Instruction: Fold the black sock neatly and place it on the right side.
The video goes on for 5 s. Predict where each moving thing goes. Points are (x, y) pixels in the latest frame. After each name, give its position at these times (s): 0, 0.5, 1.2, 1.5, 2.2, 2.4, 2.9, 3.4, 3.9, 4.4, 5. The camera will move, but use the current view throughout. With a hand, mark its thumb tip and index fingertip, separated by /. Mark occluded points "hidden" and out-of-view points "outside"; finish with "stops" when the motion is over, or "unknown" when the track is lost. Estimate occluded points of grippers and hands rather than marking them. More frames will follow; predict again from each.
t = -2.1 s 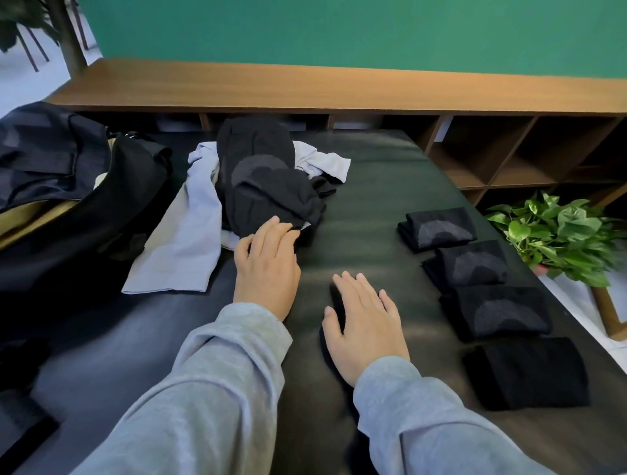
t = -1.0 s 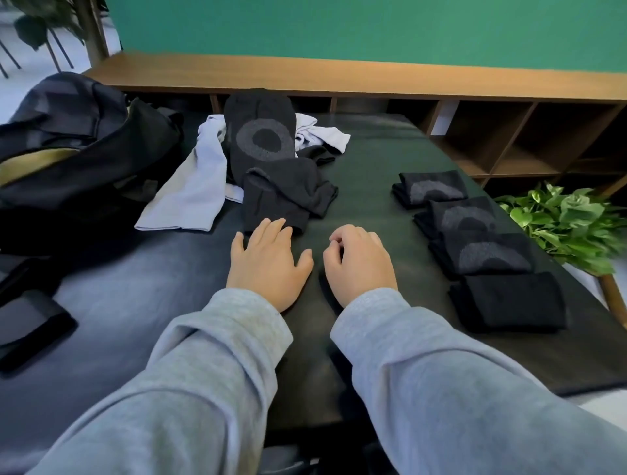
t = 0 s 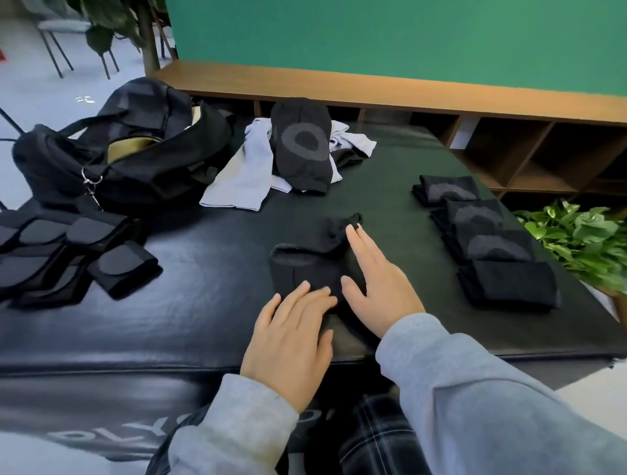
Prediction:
black sock with gray ring: (312, 262) (312, 264) (320, 259) (310, 257) (309, 263) (309, 263) (315, 266) (312, 262) (310, 260) (311, 255) (320, 248)
left hand: (327, 330)/(332, 299) (328, 326)/(328, 310) (331, 322)/(335, 326) (333, 327)/(336, 328) (319, 315)/(323, 315) (324, 316)/(323, 313) (309, 295)/(291, 265) (297, 283)/(288, 261) (284, 280)/(289, 281) (326, 305)/(324, 297) (317, 282)/(303, 276)
right hand: (343, 278)/(345, 225) (337, 277)/(333, 227) (330, 269)/(327, 222) (323, 263)/(316, 236) (369, 329)/(329, 295) (360, 318)/(334, 294) (348, 291)/(348, 284) (344, 264)/(361, 285) (347, 275)/(350, 261) (355, 271)/(345, 267) (344, 276)/(340, 279)

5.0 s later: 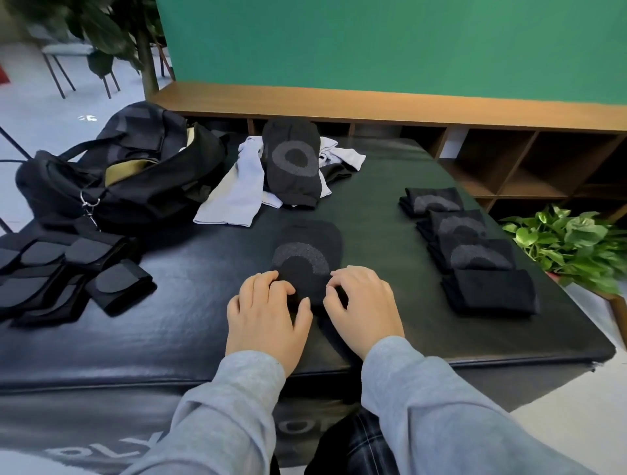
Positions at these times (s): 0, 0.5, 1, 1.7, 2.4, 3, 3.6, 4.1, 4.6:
black sock with gray ring: (307, 262) (320, 268) (317, 268) (303, 266) (301, 263) (302, 270) (303, 274) (304, 270) (312, 283)
left hand: (304, 295)/(292, 290) (294, 314)/(297, 294) (286, 308)/(284, 290) (306, 308)/(300, 298) (311, 312)/(300, 296) (293, 301)/(290, 276) (277, 295)/(277, 283) (291, 298)/(292, 268) (290, 299)/(284, 295)
right hand: (331, 288)/(327, 292) (341, 275)/(336, 272) (342, 277)/(338, 287) (337, 276)/(335, 269) (334, 312)/(312, 287) (327, 280)/(328, 274) (339, 283)/(332, 270) (339, 297)/(327, 267) (345, 289)/(340, 286)

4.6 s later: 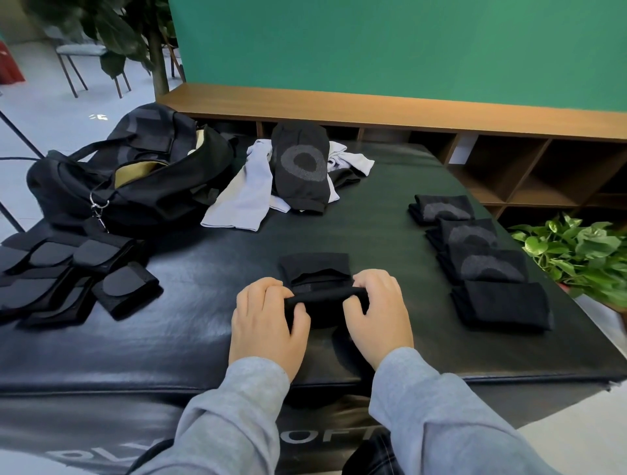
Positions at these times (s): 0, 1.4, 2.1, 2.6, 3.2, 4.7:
black sock with gray ring: (319, 290) (316, 282) (313, 283) (319, 277) (348, 286) (357, 292)
left hand: (297, 306)/(291, 302) (301, 271)/(283, 259) (298, 286)/(306, 276) (312, 292)/(304, 276) (343, 336)/(333, 308) (347, 324)/(332, 277)
right hand: (353, 298)/(349, 294) (351, 258)/(354, 268) (342, 274)/(334, 260) (343, 274)/(341, 266) (392, 321)/(383, 300) (473, 315)/(492, 292)

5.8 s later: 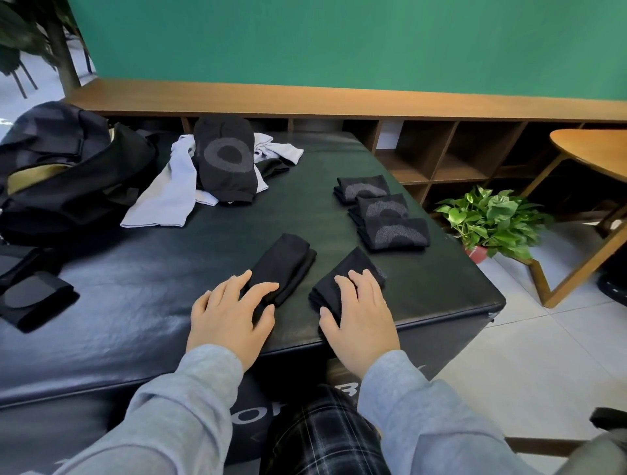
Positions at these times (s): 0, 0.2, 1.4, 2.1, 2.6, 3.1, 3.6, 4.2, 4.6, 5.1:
black sock with gray ring: (280, 271) (301, 275) (319, 212) (324, 213) (364, 161) (367, 182) (364, 182) stops
black sock with gray ring: (225, 158) (225, 158) (225, 158) (225, 158) (225, 158) (225, 158) (225, 158) (225, 158) (227, 158) (239, 177)
folded plain black sock: (348, 284) (371, 276) (398, 261) stops
left hand: (269, 302)/(276, 279) (295, 301)/(293, 282) (315, 230)/(306, 211) (311, 210)/(308, 205) (349, 174)/(346, 169) (359, 190)/(360, 180) (350, 195)/(361, 182) (265, 182)/(268, 154) (248, 199)/(248, 188) (253, 207)/(259, 200)
right hand: (324, 302)/(338, 270) (347, 288)/(367, 261) (372, 276)/(391, 248) (359, 280)/(356, 246) (362, 281)/(360, 246) (362, 282)/(359, 247) (361, 278)/(358, 253) (358, 275)/(358, 259) stops

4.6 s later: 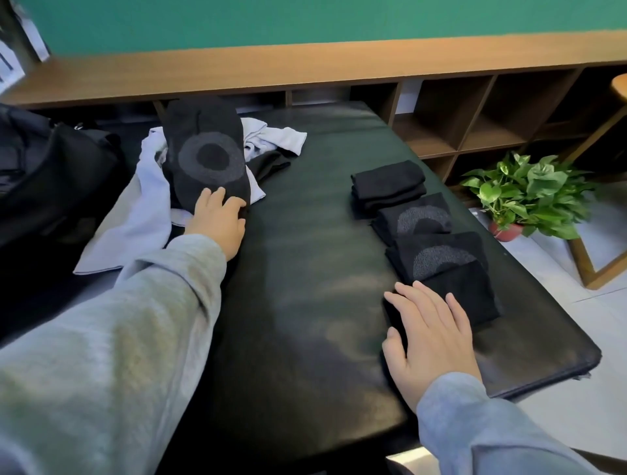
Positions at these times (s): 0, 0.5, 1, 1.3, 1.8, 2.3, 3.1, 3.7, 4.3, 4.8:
black sock with gray ring: (208, 159) (224, 187) (240, 284) (244, 312) (242, 309) (245, 312) (245, 307) (259, 318) (260, 317) (259, 326)
left hand: (239, 216)/(238, 198) (244, 231)/(252, 220) (247, 347)/(261, 336) (242, 389)/(251, 356) (193, 371)/(214, 361) (208, 377)/(212, 337) (191, 381)/(217, 351) (237, 367)/(220, 337) (228, 380)/(233, 363) (222, 380)/(226, 358)
right hand: (394, 329)/(388, 298) (395, 326)/(388, 297) (394, 332)/(393, 289) (278, 414)/(271, 351) (274, 377)/(251, 338) (283, 341)/(285, 330) (293, 329)/(284, 305) (271, 350)/(276, 347) (276, 348)/(274, 340) (277, 359)/(279, 334)

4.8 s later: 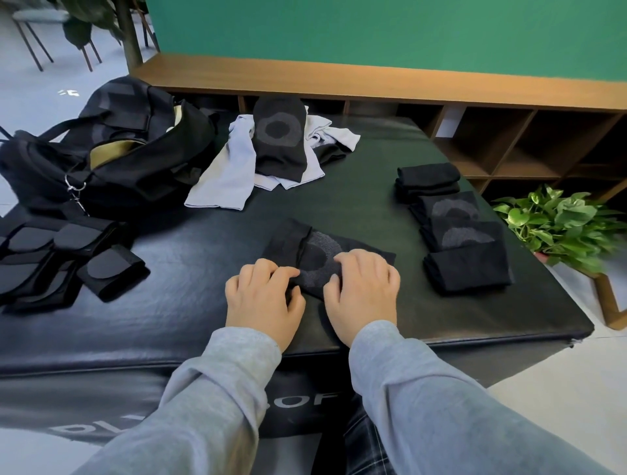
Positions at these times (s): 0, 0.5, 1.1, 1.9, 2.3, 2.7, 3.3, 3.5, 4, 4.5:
black sock with gray ring: (319, 259) (309, 251) (302, 257) (297, 258) (303, 262) (301, 260) (303, 260) (302, 261) (306, 277) (304, 272)
left hand: (293, 285)/(293, 276) (307, 276)/(286, 242) (334, 321)/(324, 291) (320, 296)/(310, 270) (287, 266)/(280, 256) (270, 268)/(260, 258) (301, 294)/(297, 267) (283, 291)/(294, 262) (273, 279)/(271, 255) (276, 268)/(259, 244)
right hand: (335, 276)/(335, 266) (334, 273)/(332, 263) (346, 273)/(340, 265) (328, 283)/(321, 273) (336, 264)/(338, 265) (342, 262)/(343, 264) (332, 288)/(324, 257) (338, 283)/(324, 259) (339, 273)/(340, 275) (332, 271)/(343, 281)

